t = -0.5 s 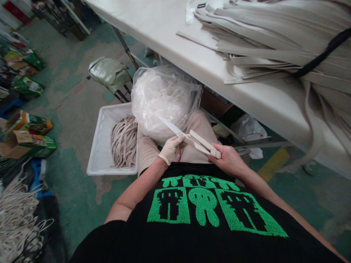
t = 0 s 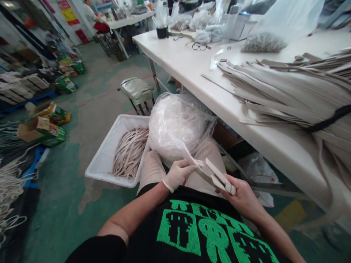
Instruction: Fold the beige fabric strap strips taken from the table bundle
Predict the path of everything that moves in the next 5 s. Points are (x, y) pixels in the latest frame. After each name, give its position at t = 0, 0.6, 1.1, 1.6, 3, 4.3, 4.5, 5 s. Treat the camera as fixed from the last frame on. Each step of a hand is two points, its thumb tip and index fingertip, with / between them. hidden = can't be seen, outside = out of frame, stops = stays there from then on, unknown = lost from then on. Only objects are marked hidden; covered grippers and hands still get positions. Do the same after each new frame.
bunch of beige straps: (223, 181) (183, 177) (176, 169) (173, 171) (201, 176) (200, 177) (202, 175) (223, 170)
beige fabric strap: (200, 171) (145, 177) (145, 174) (152, 171) (165, 167) (176, 170) (177, 176) (163, 179)
clear plastic sleeve: (185, 152) (111, 173) (118, 172) (143, 169) (153, 164) (171, 167) (172, 174) (163, 179)
left hand: (197, 166)/(200, 165) (134, 176)/(132, 170) (143, 175)/(149, 170) (157, 176)/(161, 171) (170, 175)/(174, 169) (185, 176)/(188, 176) (178, 170)/(188, 175) (142, 145)/(144, 140)
right hand: (217, 187)/(219, 191) (178, 186)/(179, 187) (168, 179)/(171, 180) (171, 180)/(173, 179) (194, 185)/(195, 185) (188, 185)/(187, 182) (188, 185)/(189, 183) (204, 183)/(203, 187)

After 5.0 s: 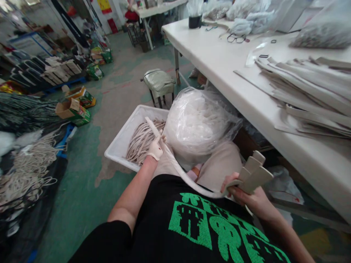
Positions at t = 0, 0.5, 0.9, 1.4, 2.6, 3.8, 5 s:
bunch of beige straps: (251, 176) (253, 139) (237, 144) (273, 146) (228, 166) (236, 165) (230, 161)
beige fabric strap: (180, 172) (200, 184) (211, 174) (206, 166) (131, 134) (154, 126) hidden
clear plastic sleeve: (180, 172) (200, 184) (211, 174) (206, 166) (131, 134) (154, 126) hidden
left hand: (161, 136)/(163, 132) (208, 167)/(210, 166) (223, 164)/(222, 167) (202, 175)/(199, 177) (139, 137)/(137, 132) (165, 126)/(165, 122) (194, 121)/(196, 121)
right hand: (227, 184)/(224, 188) (233, 144)/(230, 146) (221, 154)/(220, 154) (243, 148)/(246, 150) (218, 169)/(217, 169) (229, 163)/(222, 163) (222, 166)/(220, 164)

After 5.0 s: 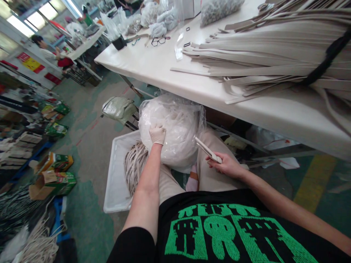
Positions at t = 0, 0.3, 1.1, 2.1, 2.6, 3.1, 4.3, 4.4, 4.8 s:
bunch of beige straps: (212, 153) (211, 153) (177, 157) (180, 141) (181, 144) (213, 157) (234, 163) (233, 163) (229, 166)
clear plastic sleeve: hidden hidden (175, 164) (192, 175) (193, 178) (178, 169) (181, 167) (180, 166) (178, 168)
left hand: (165, 131)/(167, 129) (162, 140)/(164, 134) (184, 181)/(190, 176) (195, 183)/(194, 179) (203, 193)/(206, 189) (184, 170)/(183, 172) (188, 166)/(186, 166) (189, 167)/(187, 167) (191, 171)/(190, 170)
right hand: (207, 164)/(206, 161) (206, 162)/(206, 160) (175, 167)/(180, 166) (178, 153)/(181, 152) (176, 153)/(182, 154) (212, 155)/(203, 170) (225, 174)/(236, 178) (225, 174)/(238, 180) (225, 175)/(237, 181)

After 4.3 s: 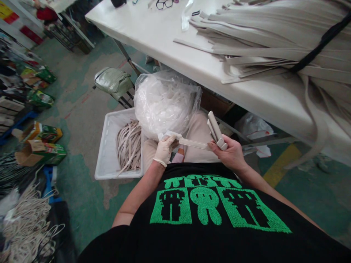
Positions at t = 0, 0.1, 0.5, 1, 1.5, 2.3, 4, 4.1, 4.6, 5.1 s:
bunch of beige straps: (217, 134) (216, 134) (213, 137) (198, 142) (163, 147) (158, 148) (163, 139) (166, 127) (167, 144) (164, 137)
beige fabric strap: (193, 144) (193, 144) (190, 142) (173, 145) (131, 158) (140, 158) (152, 154) (155, 153) (155, 157) (154, 157)
clear plastic sleeve: (171, 136) (170, 136) (168, 137) (151, 140) (107, 162) (129, 158) (145, 154) (150, 154) (152, 156) (154, 157)
left hand: (177, 135)/(176, 137) (178, 136)/(176, 138) (179, 139)/(178, 141) (171, 146)/(172, 146) (133, 158)/(135, 155) (142, 159)/(146, 157) unknown
right hand: (208, 143)/(216, 148) (208, 143)/(217, 149) (208, 144)/(216, 150) (192, 149)/(194, 152) (158, 155)/(165, 159) (153, 158)/(162, 159) (156, 149)/(163, 151) (158, 142)/(165, 145) (157, 160)/(160, 158) (159, 150)/(163, 149)

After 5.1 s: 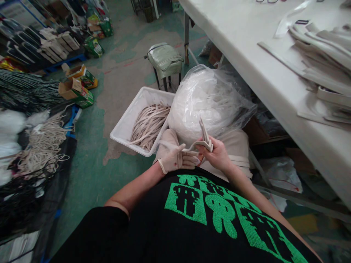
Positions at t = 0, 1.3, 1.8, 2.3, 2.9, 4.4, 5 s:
bunch of beige straps: (206, 137) (249, 121) (264, 118) (245, 120) (225, 134) (238, 134) (241, 134)
beige fabric strap: (185, 150) (200, 169) (213, 150) (164, 144) (135, 86) hidden hidden
clear plastic sleeve: (185, 150) (200, 169) (213, 150) (164, 144) (135, 86) hidden hidden
right hand: (195, 146)/(197, 147) (229, 126)/(223, 128) (235, 126)/(238, 130) (227, 125)/(229, 130) (214, 137)/(210, 141) (228, 137)/(220, 142) (228, 136)/(221, 141)

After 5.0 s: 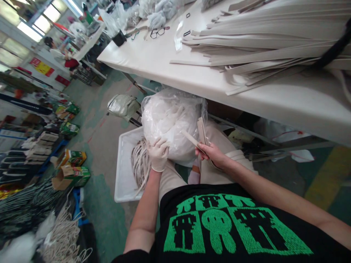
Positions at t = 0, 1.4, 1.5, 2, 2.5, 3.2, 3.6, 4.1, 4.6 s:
bunch of beige straps: (203, 134) (188, 145) (191, 145) (195, 144) (181, 171) (179, 171) (175, 169) (175, 169) (171, 168)
beige fabric strap: (191, 139) (177, 149) (179, 149) (181, 146) (173, 176) (172, 175) (170, 173) (167, 175) (156, 176)
clear plastic sleeve: hidden (191, 167) (190, 165) (91, 174) (149, 178) (155, 176) (156, 177) (154, 175) (141, 178)
left hand: (168, 145)/(170, 145) (195, 170)/(197, 170) (193, 170)/(197, 170) (27, 207)/(24, 204) (153, 176)/(153, 171) (158, 173)/(160, 169) (161, 172)/(163, 168) (168, 173)/(167, 170) (162, 174)/(164, 172)
right hand: (195, 144)/(196, 150) (184, 157)/(187, 157) (185, 155)/(189, 156) (187, 152)/(191, 156) (178, 182)/(186, 183) (180, 178)/(186, 180) (177, 175)/(183, 178) (176, 177)/(182, 180) (173, 176)/(180, 179)

